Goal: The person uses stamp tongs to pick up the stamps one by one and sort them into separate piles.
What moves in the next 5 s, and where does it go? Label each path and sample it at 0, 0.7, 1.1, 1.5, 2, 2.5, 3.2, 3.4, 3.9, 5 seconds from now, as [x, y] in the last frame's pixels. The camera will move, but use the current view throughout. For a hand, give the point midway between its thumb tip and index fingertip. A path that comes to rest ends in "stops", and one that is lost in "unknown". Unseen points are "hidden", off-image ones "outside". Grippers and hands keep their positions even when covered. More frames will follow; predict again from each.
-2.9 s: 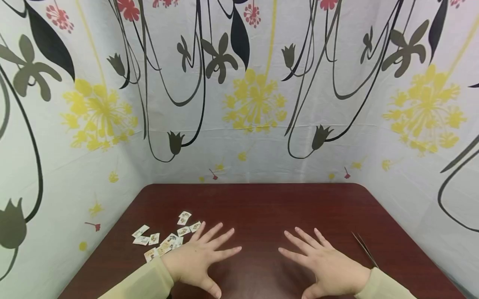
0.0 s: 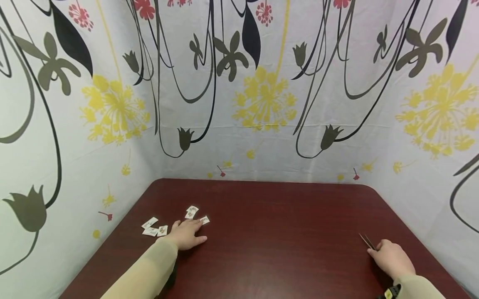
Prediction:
metal stamp tongs: [370, 244] [366, 244] [358, 242] [349, 240] [331, 235] [313, 233] [290, 236] [287, 236] [279, 236] [275, 239]
white stamp with reddish picture: [204, 220] [215, 223] [223, 225] [230, 228] [237, 230] [244, 232] [251, 232] [253, 233] [256, 233] [257, 232]
left hand: [210, 230] [219, 234] [227, 238] [233, 240] [240, 244] [246, 245] [254, 246] [256, 247] [260, 247] [261, 247]

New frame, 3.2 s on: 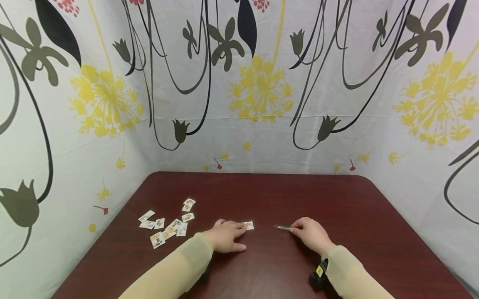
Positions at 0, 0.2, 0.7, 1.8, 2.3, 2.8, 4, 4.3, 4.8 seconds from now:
metal stamp tongs: [287, 228] [283, 228] [276, 228] [272, 231] [272, 232] [272, 234] [273, 233] [274, 233] [269, 226]
left hand: [252, 238] [253, 239] [257, 239] [258, 239] [256, 238] [260, 240] [261, 244] stops
right hand: [296, 230] [291, 230] [283, 230] [280, 233] [280, 234] [279, 236] [282, 236] [281, 236] [279, 227]

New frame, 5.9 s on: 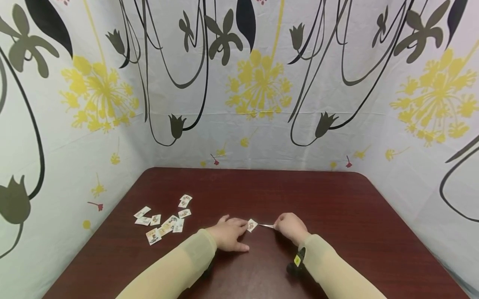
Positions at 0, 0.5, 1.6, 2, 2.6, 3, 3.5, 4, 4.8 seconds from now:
metal stamp tongs: [270, 226] [270, 228] [272, 229] [272, 229] [280, 220] [286, 212] [286, 208] [284, 205] [289, 211]
white stamp with reddish picture: [251, 225] [252, 224] [254, 225] [254, 225] [262, 215] [269, 208] [270, 203] stops
left hand: [254, 237] [255, 238] [255, 239] [254, 238] [243, 235] [223, 227] [202, 218] [194, 215] [194, 216]
right hand: [280, 228] [281, 229] [281, 231] [281, 231] [288, 222] [294, 214] [294, 209] [293, 210] [300, 214]

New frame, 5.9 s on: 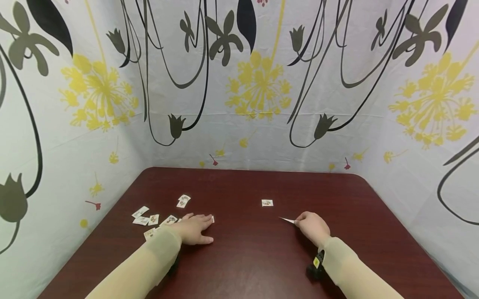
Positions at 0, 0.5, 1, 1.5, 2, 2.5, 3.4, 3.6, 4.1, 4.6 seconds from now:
metal stamp tongs: [291, 221] [286, 225] [281, 227] [275, 229] [268, 230] [260, 231] [260, 231] [261, 232] [265, 234] [266, 235]
white stamp with brownish picture: [211, 219] [226, 226] [234, 229] [239, 229] [241, 230] [241, 230] [242, 230] [243, 231] [248, 231] [248, 231]
left hand: [218, 231] [232, 240] [239, 242] [245, 243] [248, 245] [249, 246] [243, 244] stops
right hand: [301, 223] [295, 227] [290, 229] [283, 231] [276, 232] [269, 232] [268, 233] [270, 233] [274, 235] [275, 236]

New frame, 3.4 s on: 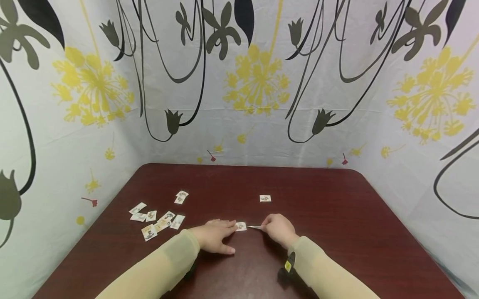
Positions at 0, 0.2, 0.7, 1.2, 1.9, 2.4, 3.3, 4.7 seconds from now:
metal stamp tongs: [258, 227] [259, 228] [263, 230] [265, 230] [266, 232] [266, 232] [272, 230] [289, 215]
white stamp with brownish picture: [240, 226] [242, 227] [246, 227] [246, 228] [248, 229] [249, 229] [255, 226] [273, 209]
right hand: [267, 229] [268, 229] [272, 231] [274, 232] [276, 234] [276, 234] [281, 231] [298, 217]

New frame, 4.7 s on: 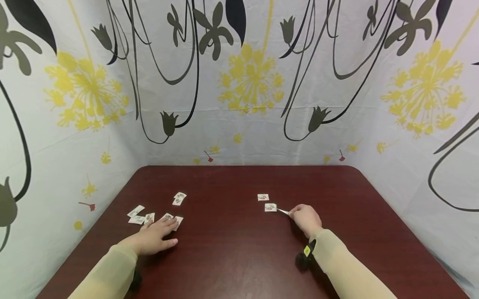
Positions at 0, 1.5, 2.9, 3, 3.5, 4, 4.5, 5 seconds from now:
metal stamp tongs: [287, 213] [284, 204] [286, 213] [286, 213] [282, 217] [277, 220] [273, 222] [271, 224]
pale white oblong stamp: [177, 223] [211, 228] hidden hidden [231, 226] [236, 227] [240, 228] [241, 227]
left hand: [183, 233] [215, 246] unknown
right hand: [295, 215] [293, 209] [295, 217] [295, 217] [290, 220] [285, 223] [282, 224] [280, 226]

